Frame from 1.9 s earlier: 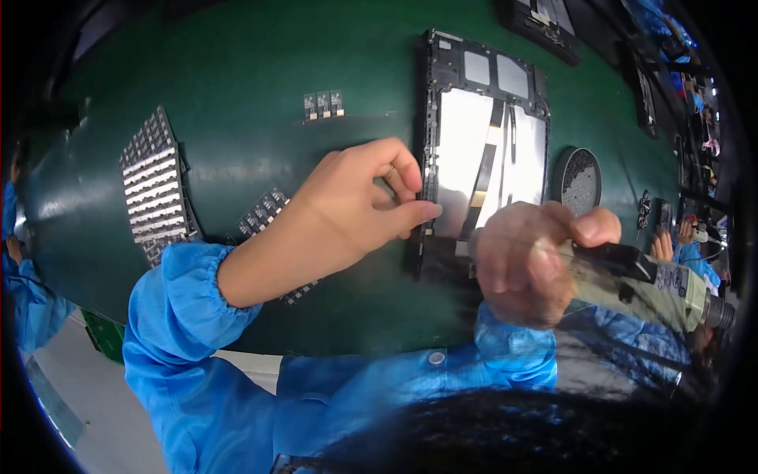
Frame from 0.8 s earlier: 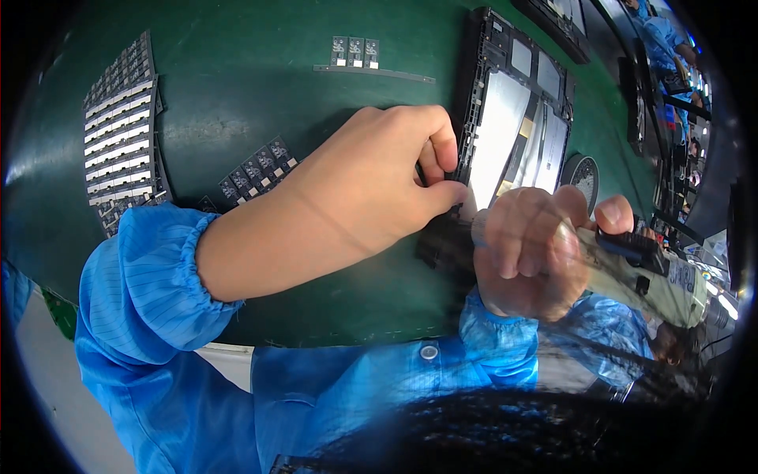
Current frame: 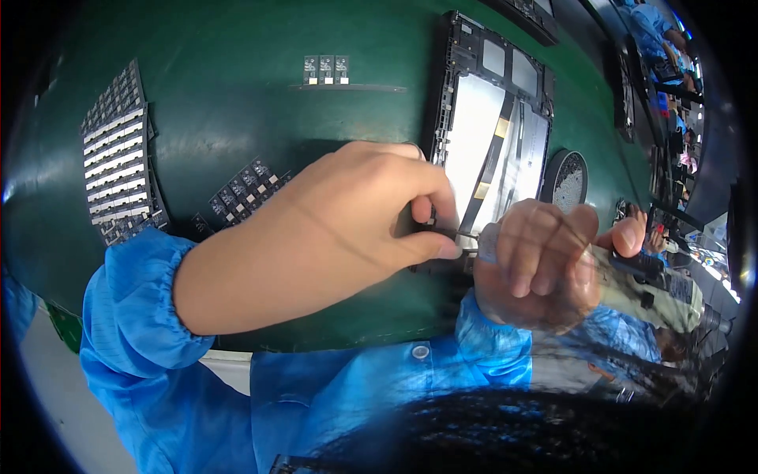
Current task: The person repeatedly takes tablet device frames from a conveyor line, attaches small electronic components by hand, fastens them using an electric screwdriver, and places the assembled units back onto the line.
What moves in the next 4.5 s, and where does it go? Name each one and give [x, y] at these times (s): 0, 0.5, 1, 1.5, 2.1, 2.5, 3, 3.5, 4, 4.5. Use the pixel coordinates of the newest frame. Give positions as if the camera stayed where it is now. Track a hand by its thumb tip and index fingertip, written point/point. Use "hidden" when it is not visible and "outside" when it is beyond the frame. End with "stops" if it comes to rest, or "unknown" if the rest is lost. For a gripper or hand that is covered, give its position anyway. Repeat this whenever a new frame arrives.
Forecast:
pale green electric screwdriver: [634, 294] [628, 305] [603, 296] [600, 304] [573, 266] [640, 278] [682, 295] [669, 287] [657, 265] [659, 255]
black and silver tablet frame: [491, 142] [491, 142] [491, 142] [491, 142] [491, 142] [512, 152] [610, 57] [569, 8] stops
black and silver tablet frame: [525, 14] [525, 14] [525, 14] [525, 14] [525, 14] [525, 14] [525, 14] [525, 14] outside [552, 83]
left hand: [433, 243]/[435, 213] [437, 248]/[447, 228] [430, 205]/[424, 170] [434, 217]/[428, 186] [414, 203]/[421, 168] [430, 269]/[449, 189] [609, 75]/[563, 31] outside outside [402, 96]/[329, 40]
right hand: [583, 266]/[626, 232] [577, 278]/[628, 257] [531, 259]/[588, 235] [528, 261]/[586, 243] [444, 233]/[491, 211] [587, 246]/[611, 222] [671, 254]/[679, 237] [655, 246]/[664, 233] [635, 231]/[646, 222] [634, 222]/[642, 212]

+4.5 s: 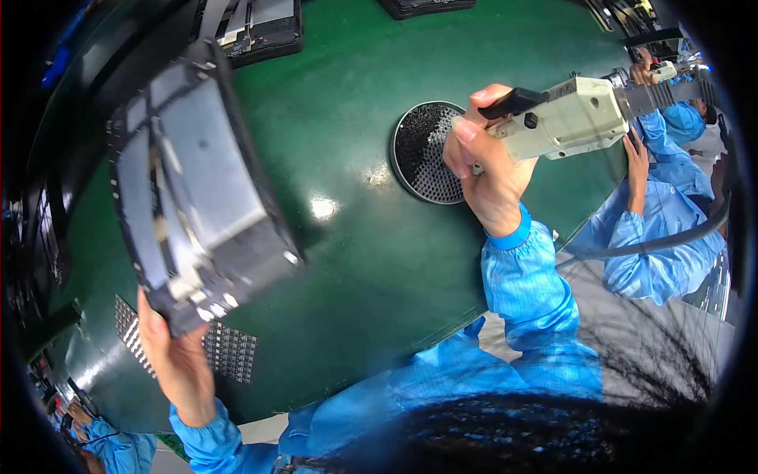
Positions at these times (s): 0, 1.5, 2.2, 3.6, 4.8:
pale green electric screwdriver: [559, 121] [548, 200] [500, 261] [280, 349] [250, 330]
black and silver tablet frame: [199, 190] [324, 200] stops
left hand: [150, 313]/[149, 274] [185, 243]/[178, 231] [252, 311]/[248, 299] [272, 298]/[264, 284] [272, 306]/[254, 285]
right hand: [463, 124]/[475, 95] [417, 200]/[447, 160] [382, 250]/[391, 184] [238, 296]/[214, 261] [237, 292]/[219, 254]

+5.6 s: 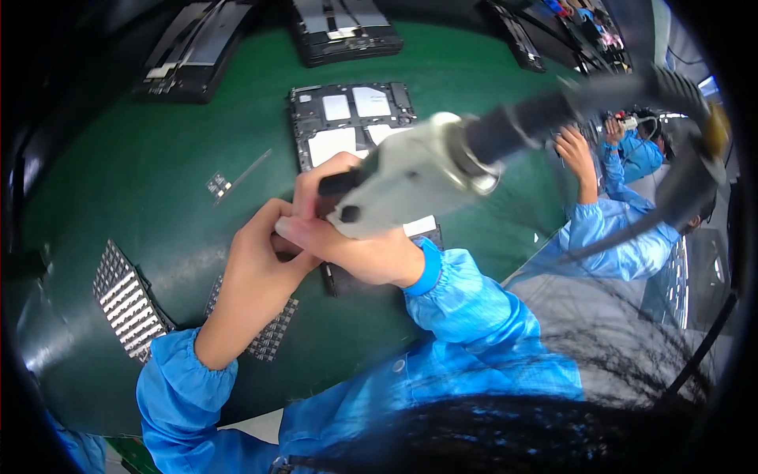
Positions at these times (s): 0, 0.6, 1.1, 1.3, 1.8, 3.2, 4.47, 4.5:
pale green electric screwdriver: [403, 180] [572, 147] [555, 133] [552, 134] [535, 131] [442, 210] [485, 193] [511, 194]
black and silver tablet frame: [361, 178] [361, 178] [361, 178] [361, 178] [361, 178] [361, 178] [361, 178] [376, 159]
left hand: [324, 245]/[306, 224] [351, 241]/[314, 177] [341, 242]/[309, 176] [341, 243]/[310, 176] [325, 248]/[296, 186] [336, 228]/[319, 180] [366, 270]/[340, 197] [366, 264]/[337, 192]
right hand: [291, 226]/[306, 202] [518, 132]/[527, 119] [496, 126]/[505, 112] [492, 126]/[500, 112] [474, 127]/[483, 111] [367, 217]/[385, 179] [388, 216]/[402, 194] [413, 205]/[426, 186]

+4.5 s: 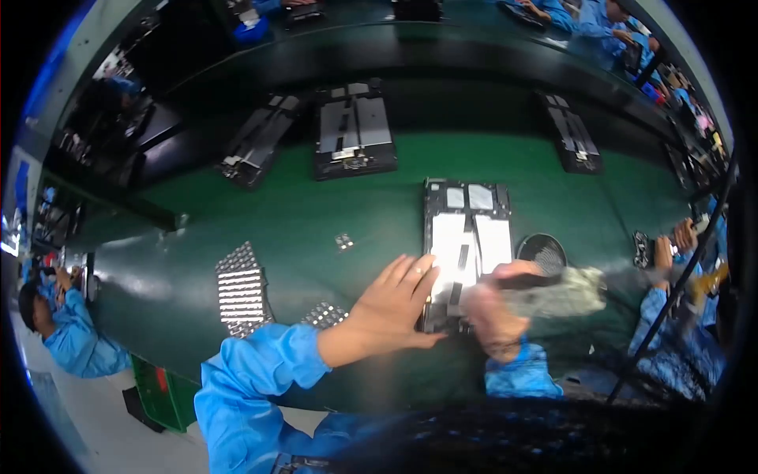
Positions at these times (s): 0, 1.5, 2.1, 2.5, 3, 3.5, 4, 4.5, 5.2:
pale green electric screwdriver: [554, 294] [623, 248] [624, 253] [634, 261] [635, 262] [605, 255] [597, 259] [584, 256] [523, 265]
black and silver tablet frame: [469, 255] [433, 138] stops
black and silver tablet frame: [354, 128] [436, 216] [472, 254] stops
thin strip of small circuit boards: [346, 243] [346, 243] [346, 243] [359, 242] [369, 240] [386, 240] [375, 243] stops
left hand: [438, 332]/[432, 272] [357, 272]/[341, 249] [398, 301]/[398, 265] [367, 247]/[356, 228] [370, 243]/[364, 226] [380, 241]/[371, 230] [436, 290]/[436, 285] [440, 290]/[443, 280] [438, 304]/[432, 283]
right hand: [479, 291]/[492, 279] [580, 243]/[588, 228] [585, 248]/[593, 236] [602, 248]/[607, 233] [599, 254]/[609, 225] [566, 251]/[573, 222] [551, 263]/[563, 226] [537, 257]/[544, 223] [459, 265]/[474, 240]

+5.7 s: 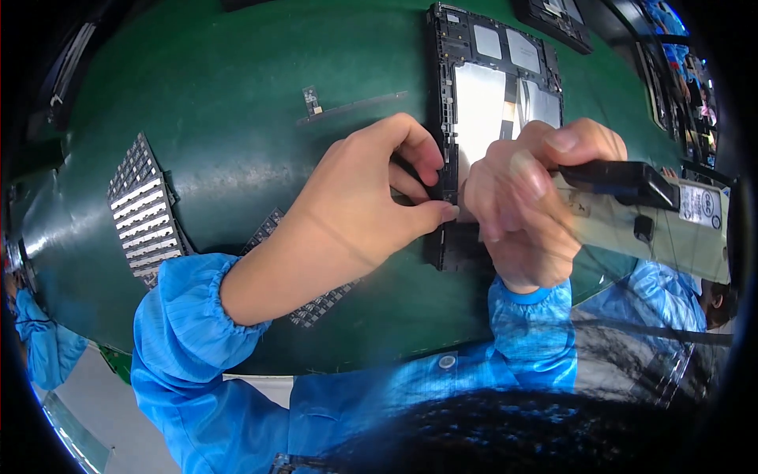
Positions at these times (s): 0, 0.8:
pale green electric screwdriver: [640, 219] [630, 199]
right hand: [502, 170]/[552, 133] [468, 157]/[517, 138]

